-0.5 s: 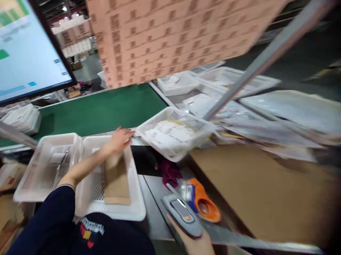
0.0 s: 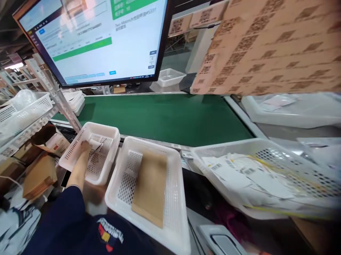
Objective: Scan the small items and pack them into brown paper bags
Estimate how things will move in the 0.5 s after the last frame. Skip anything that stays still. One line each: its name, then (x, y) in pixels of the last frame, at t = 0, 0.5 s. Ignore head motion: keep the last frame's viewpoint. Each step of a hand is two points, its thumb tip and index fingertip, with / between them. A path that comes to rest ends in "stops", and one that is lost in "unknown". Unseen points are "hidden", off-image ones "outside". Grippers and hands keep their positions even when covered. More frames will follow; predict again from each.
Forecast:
small item in clear packet: (95, 144) (110, 138)
left hand: (95, 140)/(92, 141) (106, 143)/(106, 147)

